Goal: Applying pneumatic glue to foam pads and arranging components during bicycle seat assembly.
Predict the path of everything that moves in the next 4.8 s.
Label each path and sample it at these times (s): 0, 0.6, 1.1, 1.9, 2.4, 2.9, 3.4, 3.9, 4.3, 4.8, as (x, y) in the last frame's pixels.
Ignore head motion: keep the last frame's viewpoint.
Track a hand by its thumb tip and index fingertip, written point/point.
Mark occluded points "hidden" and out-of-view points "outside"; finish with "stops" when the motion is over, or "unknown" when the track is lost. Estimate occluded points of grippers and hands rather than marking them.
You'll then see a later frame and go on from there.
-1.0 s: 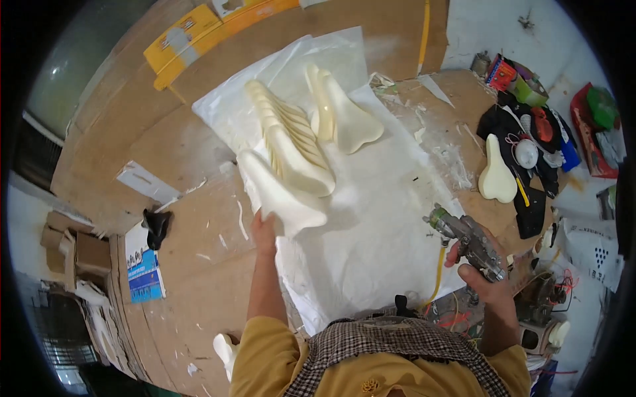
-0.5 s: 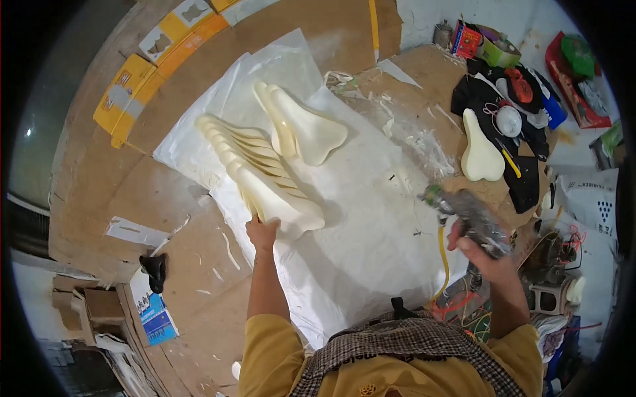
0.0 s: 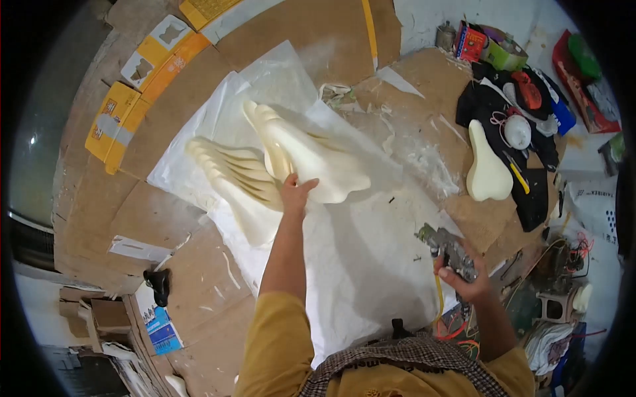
metal pneumatic glue spray gun: (449, 251) (457, 223) (450, 241) (428, 307) (376, 328) (425, 284) (431, 215) (442, 234) (409, 273) (404, 279)
bunch of cream foam saddle pads: (313, 159) (231, 225) (317, 137) outside hidden hidden hidden hidden hidden hidden
bunch of cream foam saddle pads: hidden hidden hidden hidden (219, 266) (225, 235) (219, 211) (278, 127) (203, 242) (207, 257)
left hand: (317, 182)/(309, 174) (246, 247)/(238, 239) (316, 157)/(308, 150) outside (244, 383)/(243, 384) (254, 228)/(245, 224) (255, 226)/(249, 223) (286, 152)/(268, 154) (250, 251)/(235, 241) (261, 244)/(251, 229)
right hand: (444, 273)/(449, 240) (448, 250)/(450, 210) (440, 265)/(443, 231) (435, 322)/(421, 304) (377, 351)/(364, 313) (418, 308)/(420, 261) (425, 236)/(427, 204) (436, 256)/(436, 223) (413, 293)/(404, 261) (402, 302)/(398, 265)

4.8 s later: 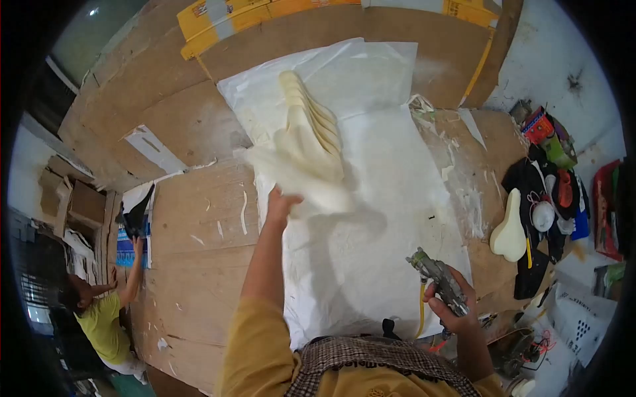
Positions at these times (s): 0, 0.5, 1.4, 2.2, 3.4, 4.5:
metal pneumatic glue spray gun: (440, 281) (426, 276) (437, 257) (416, 255) (419, 233) (403, 206)
bunch of cream foam saddle pads: (300, 179) (314, 170) (272, 160) (145, 396) hidden hidden
cream foam saddle pad: hidden hidden hidden (348, 130) (298, 124) (249, 165)
left hand: (296, 200)/(291, 182) (321, 189)/(306, 177) (291, 185)/(282, 169) (172, 387)/(177, 383) (284, 157)/(279, 154) (249, 192)/(248, 189)
right hand: (431, 301)/(439, 268) (418, 297)/(427, 263) (424, 278)/(432, 245) (418, 270)/(408, 246) (411, 251)/(417, 221) (389, 238)/(397, 189)

